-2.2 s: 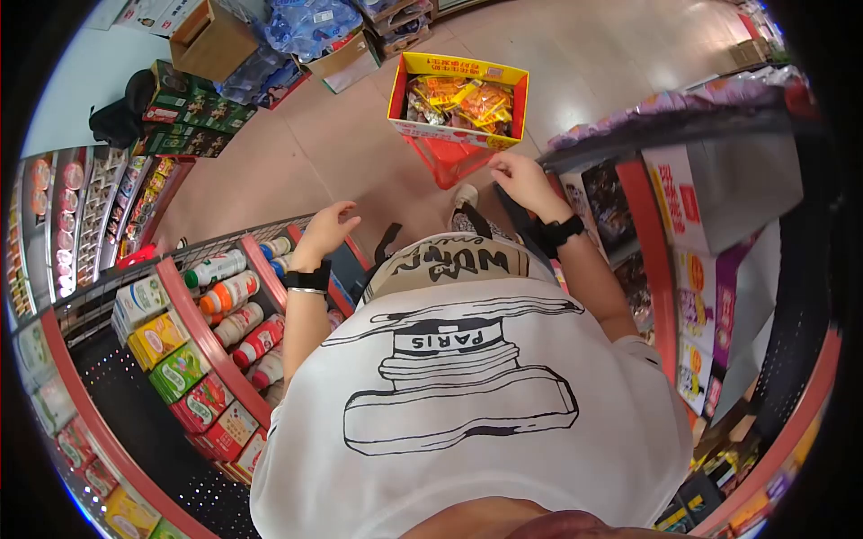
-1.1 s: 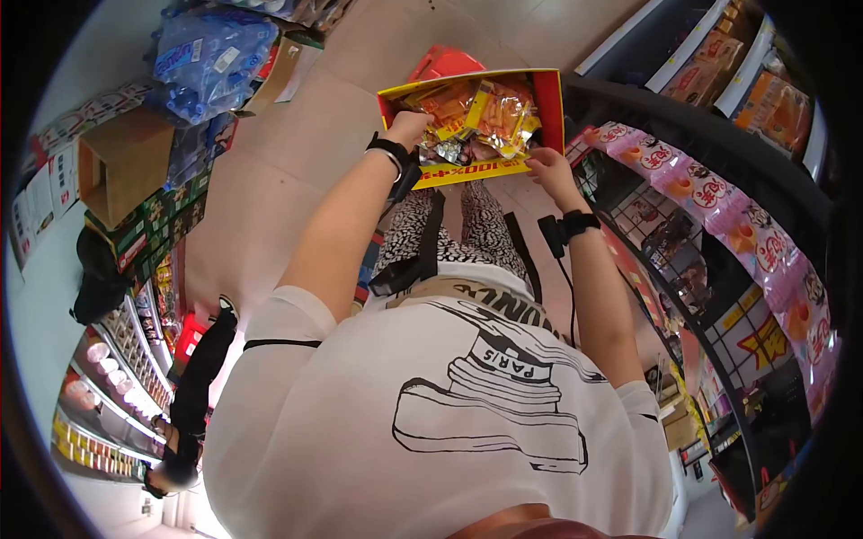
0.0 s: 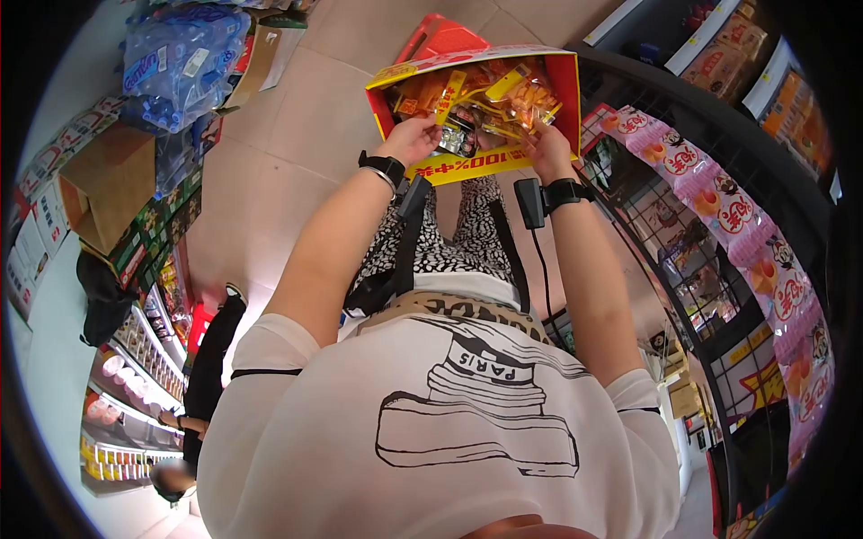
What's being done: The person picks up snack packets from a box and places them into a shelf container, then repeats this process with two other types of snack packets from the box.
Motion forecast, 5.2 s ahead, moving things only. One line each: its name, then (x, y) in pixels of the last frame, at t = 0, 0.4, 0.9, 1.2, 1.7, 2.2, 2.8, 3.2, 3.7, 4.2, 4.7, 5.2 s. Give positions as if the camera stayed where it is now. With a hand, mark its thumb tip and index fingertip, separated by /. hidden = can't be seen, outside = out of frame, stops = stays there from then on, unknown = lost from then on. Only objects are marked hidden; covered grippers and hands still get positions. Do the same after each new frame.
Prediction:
bunch of orange snack packets with yellow edges: (431, 94) (444, 86) (445, 85) (448, 98) (526, 173) (585, 324) (590, 397) (597, 410) (647, 405) (660, 402) (669, 402) (684, 427)
bunch of orange snack packets with yellow edges: (525, 101) (523, 88) (522, 84) (539, 103) (601, 184) (647, 340) (620, 412) (600, 423) (615, 416) (644, 420) (682, 448) (718, 434)
left hand: (433, 114)/(434, 114) (460, 96)/(460, 97) (448, 92)/(446, 91) (439, 118)/(438, 113) (494, 197)/(509, 182) (569, 348)/(587, 328) (600, 413)/(609, 398) (605, 421)/(611, 411) (650, 414)/(651, 407) (668, 405)/(666, 401) (673, 411)/(676, 406) (680, 443)/(687, 436)
right hand: (535, 118)/(533, 117) (527, 100)/(522, 100) (523, 90)/(519, 88) (540, 116)/(538, 112) (605, 207)/(602, 193) (622, 367)/(629, 349) (609, 421)/(612, 412) (591, 427)/(596, 421) (607, 420)/(611, 415) (641, 418)/(644, 415) (673, 446)/(677, 446) (717, 432)/(722, 436)

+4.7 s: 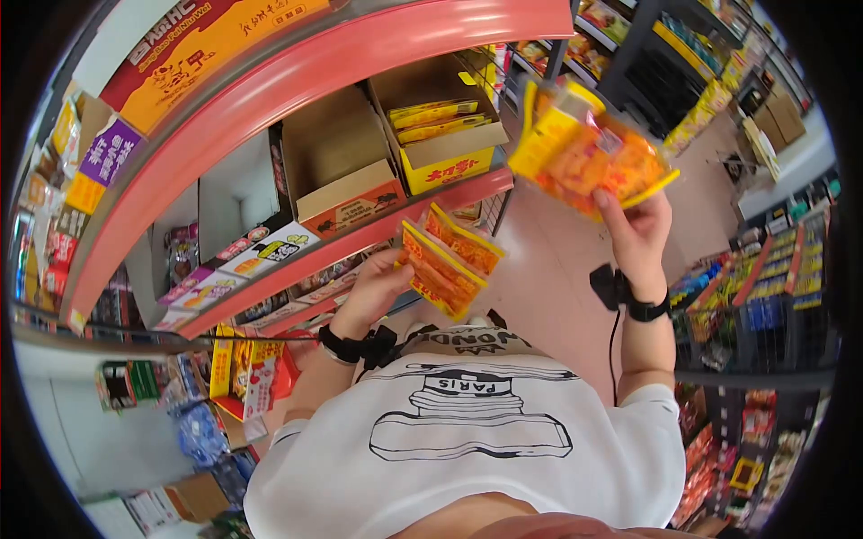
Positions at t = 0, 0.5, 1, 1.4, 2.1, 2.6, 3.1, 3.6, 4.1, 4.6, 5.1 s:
bunch of orange snack packets with yellow edges: (449, 261) (375, 245) (337, 159) (324, 140) (333, 127) (368, 99) (390, 90) (408, 83) hidden hidden hidden
bunch of orange snack packets with yellow edges: (587, 152) (418, 71) (427, 77) (428, 78) hidden hidden hidden hidden hidden hidden hidden
left hand: (408, 267)/(419, 252) (331, 267)/(338, 242) (288, 172)/(308, 160) (279, 146)/(295, 137) (286, 129)/(297, 120) (327, 100)/(330, 92) (380, 51)/(389, 55) (353, 74)/(373, 78) (313, 214)/(324, 189) (303, 388)/(303, 378) (272, 476)/(271, 469)
right hand: (596, 196)/(600, 172) (455, 63)/(438, 43) (435, 30)/(415, 15) (433, 38)/(407, 24) (467, 81)/(451, 80) (421, 98)/(393, 64) (416, 58)/(410, 50) (419, 75)/(418, 59) (410, 62)/(388, 45) (442, 290)/(422, 283) (327, 382)/(317, 375)

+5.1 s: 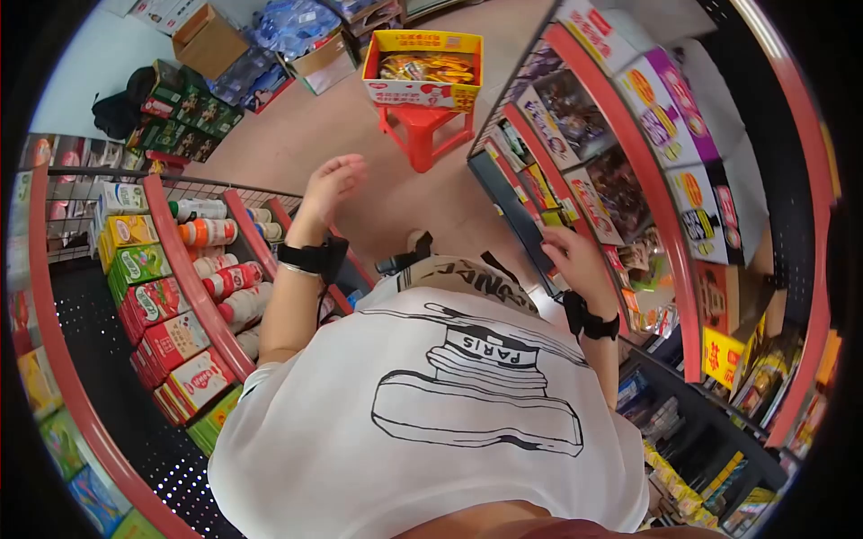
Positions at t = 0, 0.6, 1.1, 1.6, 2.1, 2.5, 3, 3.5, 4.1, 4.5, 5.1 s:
orange snack packets with yellow label: hidden hidden hidden hidden hidden (403, 64) (406, 57) (396, 60) (386, 54) (387, 47) (403, 31)
bunch of clear and yellow snack packets: hidden hidden hidden (453, 59) (453, 59) (453, 59) (453, 59) (453, 59) (452, 58) (446, 55) (463, 75)
left hand: (358, 167)/(363, 160) (306, 134)/(311, 134) (332, 66)/(336, 69) (382, 42)/(385, 48) (400, 55)/(401, 57) (401, 61)/(405, 64) (400, 56)/(399, 68) (389, 60)/(382, 66) (378, 54)/(373, 58) (378, 45)/(373, 51) (393, 29)/(384, 32)
right hand: (548, 250)/(549, 232) (474, 112)/(470, 104) (451, 62)/(448, 58) (457, 61)/(458, 60) (441, 65)/(443, 67) (435, 60)/(432, 65) (412, 56)/(405, 61) (459, 69)/(456, 73) (457, 62)/(454, 68) (451, 62)/(453, 70) (474, 93)/(480, 95)

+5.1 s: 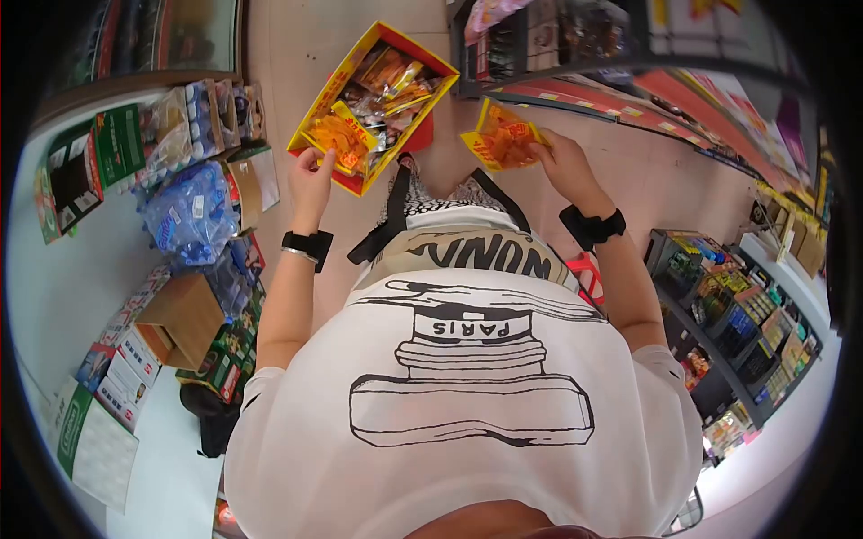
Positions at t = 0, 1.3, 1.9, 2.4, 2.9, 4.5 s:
orange snack packets with yellow label: (340, 137) (750, 281) (775, 243) (795, 251) (804, 271) (803, 240)
bunch of clear and yellow snack packets: (504, 137) (737, 290) (780, 253) (817, 252) (817, 267) hidden
left hand: (332, 152)/(327, 164) (752, 266)/(765, 266) (779, 229)/(782, 227) (799, 240)/(802, 238) (810, 261)/(812, 259) (810, 232)/(811, 227)
right hand: (534, 146)/(534, 136) (733, 302)/(736, 289) (778, 257)/(778, 242) (816, 254)/(816, 248) (812, 260)/(814, 256) unknown

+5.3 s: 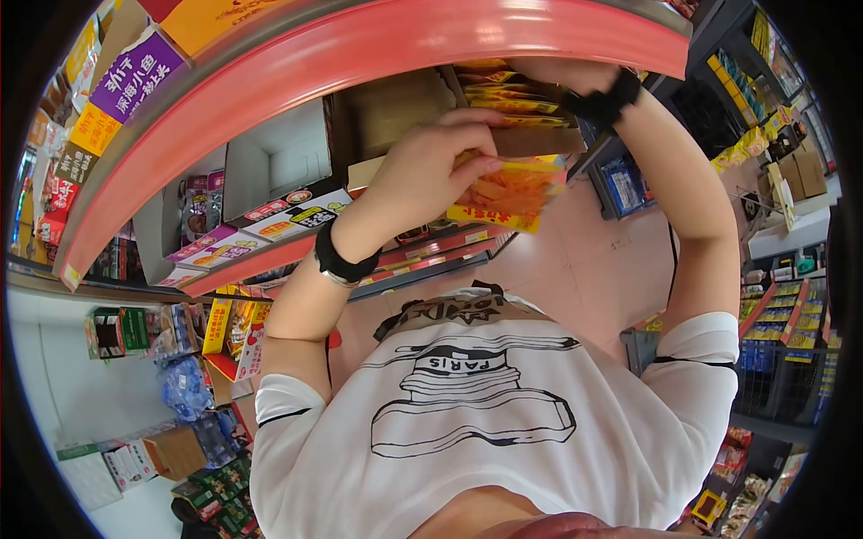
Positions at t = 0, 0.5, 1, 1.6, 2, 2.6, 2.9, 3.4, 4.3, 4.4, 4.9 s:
orange snack packets with yellow label: (510, 193) (544, 213) (602, 100) (555, 71) (525, 86) (503, 88) (497, 81) hidden hidden hidden hidden
left hand: (491, 164)/(484, 160) (546, 175)/(551, 162) (488, 93)/(483, 70) (481, 89)/(475, 72) (480, 75)/(474, 63) (492, 65)/(487, 54) (488, 62)/(484, 50) (448, 109)/(454, 88) (300, 429)/(290, 419) (294, 440)/(285, 432) (283, 453)/(279, 449)
right hand: (488, 44)/(483, 25) (563, 218)/(554, 180) (632, 118)/(621, 84) (585, 75)/(587, 57) (553, 96)/(555, 80) (521, 92)/(512, 62) (527, 87)/(523, 68) (518, 103)/(516, 95) (322, 343)/(317, 338) (297, 359)/(293, 355) (250, 366)/(250, 363)

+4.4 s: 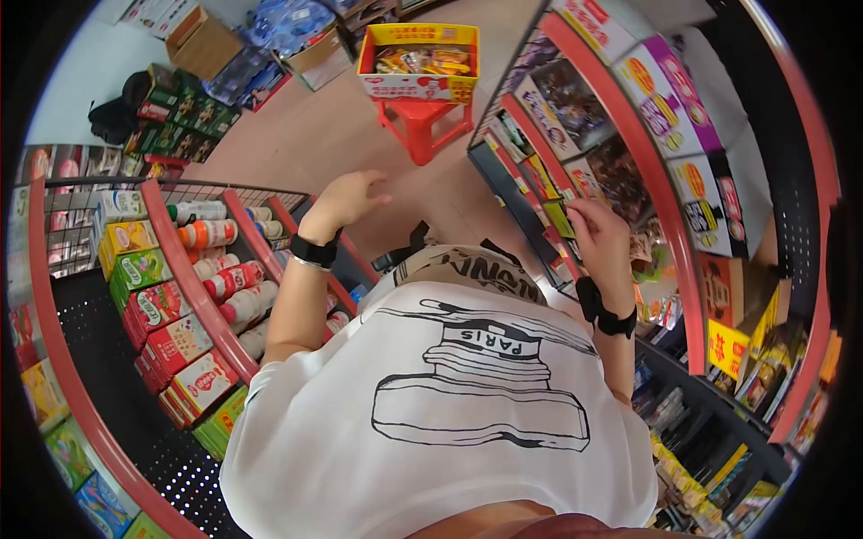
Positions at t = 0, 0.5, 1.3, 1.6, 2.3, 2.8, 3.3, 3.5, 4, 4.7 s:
orange snack packets in shiny yellow wrappers: hidden hidden hidden (401, 51) (403, 58) (394, 60) (396, 46) (394, 45) (378, 37) (366, 41)
left hand: (386, 200)/(383, 180) (335, 181)/(329, 170) (366, 49)/(366, 48) (396, 53)/(390, 55) (398, 62)/(392, 66) (387, 59)/(386, 61) (380, 44)/(388, 50) (377, 38)/(388, 48) (374, 39)/(373, 42) (362, 44)/(361, 46)
right hand: (574, 213)/(575, 205) (475, 116)/(474, 112) (445, 54)/(447, 53) (452, 67)/(458, 65) (446, 62)/(466, 67) (444, 59)/(456, 61) (403, 52)/(406, 58) (398, 53)/(402, 59) (444, 64)/(458, 67) (446, 65)/(451, 67)

